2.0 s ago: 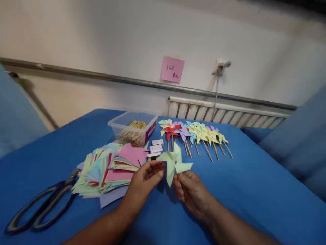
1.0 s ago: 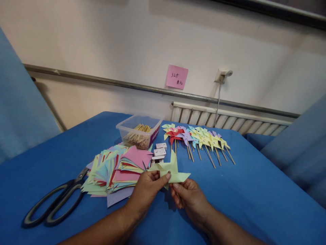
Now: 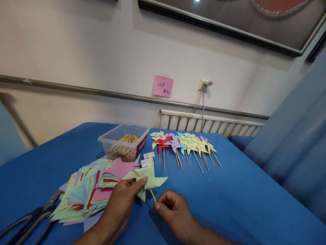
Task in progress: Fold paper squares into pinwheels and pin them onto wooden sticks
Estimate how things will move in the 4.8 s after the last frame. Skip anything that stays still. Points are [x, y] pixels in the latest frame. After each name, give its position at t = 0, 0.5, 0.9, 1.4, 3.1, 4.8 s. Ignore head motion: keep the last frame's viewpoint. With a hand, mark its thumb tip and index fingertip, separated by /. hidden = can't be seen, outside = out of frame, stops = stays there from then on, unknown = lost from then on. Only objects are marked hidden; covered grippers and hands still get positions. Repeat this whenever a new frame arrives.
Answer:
light green paper pinwheel on a stick: [146, 178] [155, 168] [156, 167] [170, 156] [183, 145] [183, 145]
left hand: [149, 177]/[149, 182] [158, 186]/[155, 189] [154, 182]/[149, 188] [160, 192]/[158, 193] [157, 207]/[159, 205] [119, 169]/[119, 171]
right hand: [154, 205]/[158, 212] [159, 194]/[163, 203] [159, 195]/[162, 203] [173, 177]/[174, 186] [154, 193]/[155, 192] [154, 200]/[150, 200]

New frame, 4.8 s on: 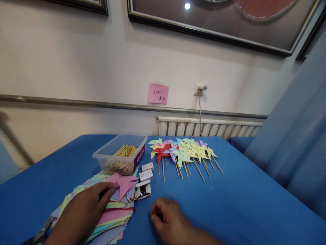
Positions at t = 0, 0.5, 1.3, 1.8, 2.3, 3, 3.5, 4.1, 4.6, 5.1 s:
pink paper square with diagonal cuts: [123, 183] [113, 172] [164, 202] [166, 190] [165, 187] [158, 191] [159, 193] [154, 203] [153, 201] [155, 192]
left hand: [117, 187]/[117, 188] [102, 186]/[103, 181] [152, 216]/[159, 222] [153, 206]/[150, 184] [156, 208]/[155, 189] [151, 203]/[142, 180] [157, 212]/[158, 190] [150, 204]/[153, 197] [147, 202]/[144, 181] [150, 205]/[153, 188]
right hand: [156, 217]/[151, 218] [155, 217]/[151, 218] [168, 186]/[164, 188] [171, 182]/[169, 179] [172, 184]/[171, 178] [164, 197]/[163, 185] [163, 199]/[162, 188] [171, 187]/[168, 179] [165, 203]/[158, 201] [165, 206]/[160, 190]

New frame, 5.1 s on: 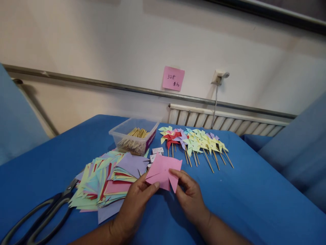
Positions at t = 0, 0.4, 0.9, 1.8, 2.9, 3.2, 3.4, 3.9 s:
pink paper square with diagonal cuts: [165, 172] [161, 173] [162, 177] [165, 180] [164, 180] [165, 181] [165, 182] [167, 186]
left hand: [161, 183]/[163, 167] [160, 178]/[160, 185] [160, 176]/[166, 174] [166, 183]/[167, 177] [165, 178]/[168, 178] [167, 182]/[168, 178] [169, 185]/[169, 178] [169, 189]/[168, 194]
right hand: [173, 185]/[170, 171] [167, 192]/[163, 189] [174, 188]/[167, 180] [171, 182]/[172, 187] [169, 183]/[173, 192] [169, 183]/[173, 192] [169, 184]/[171, 190] [180, 174]/[178, 172]

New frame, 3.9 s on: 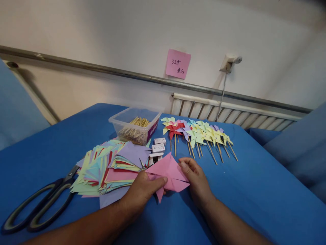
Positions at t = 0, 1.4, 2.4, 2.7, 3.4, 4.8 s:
pink paper square with diagonal cuts: [168, 176] [171, 177] [162, 169] [161, 171] [164, 175] [167, 179]
left hand: [170, 179]/[169, 184] [170, 177]/[173, 165] [161, 168]/[166, 164] [162, 170]/[168, 166] [169, 175]/[171, 167] [169, 182]/[171, 180]
right hand: [182, 164]/[180, 163] [173, 173]/[176, 165] [178, 180]/[179, 160] [171, 189]/[165, 183] [171, 179]/[172, 182] [181, 168]/[176, 164]

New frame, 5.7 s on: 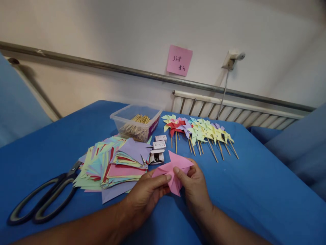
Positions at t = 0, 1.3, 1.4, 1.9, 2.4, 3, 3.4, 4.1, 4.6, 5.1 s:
pink paper square with diagonal cuts: [173, 172] [170, 152] [172, 155] [176, 157] [178, 157] [178, 158] [178, 158] [181, 171] [185, 160] [184, 162]
left hand: [173, 176]/[177, 169] [171, 151]/[172, 149] [174, 155]/[175, 151] [178, 159]/[179, 153] [179, 158]/[180, 153] [180, 159]/[181, 154] [181, 160]/[181, 155] [183, 174]/[181, 173] [185, 161]/[184, 161] [186, 162]/[185, 160]
right hand: [176, 169]/[178, 159] [178, 171]/[174, 156] [177, 171]/[173, 163] [180, 161]/[181, 166] [181, 159]/[183, 165] [181, 161]/[183, 167] [181, 161]/[183, 167] [180, 170]/[181, 157] [187, 158]/[190, 155] [186, 159]/[188, 156]

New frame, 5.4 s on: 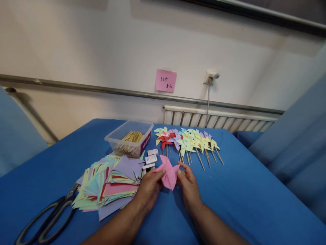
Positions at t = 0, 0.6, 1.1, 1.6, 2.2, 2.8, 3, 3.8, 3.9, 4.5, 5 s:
pink paper square with diagonal cuts: [168, 171] [166, 172] [168, 173] [170, 175] [171, 175] [171, 175] [172, 175] [171, 175] [171, 175] [173, 175] [173, 179]
left hand: [168, 171]/[167, 170] [166, 171]/[164, 172] [168, 172]/[168, 172] [170, 174]/[170, 174] [172, 177]/[172, 174] [173, 177]/[172, 176] [173, 177]/[173, 175] [172, 177]/[171, 176] [173, 177]/[171, 176] [174, 176]/[172, 175] [174, 179]/[170, 177]
right hand: [179, 171]/[178, 163] [171, 182]/[169, 178] [171, 178]/[172, 180] [172, 179]/[176, 182] [172, 178]/[176, 182] [173, 178]/[177, 181] [173, 178]/[177, 181] [172, 178]/[176, 181] [172, 178]/[175, 180] [173, 177]/[177, 164] [174, 182]/[175, 169]

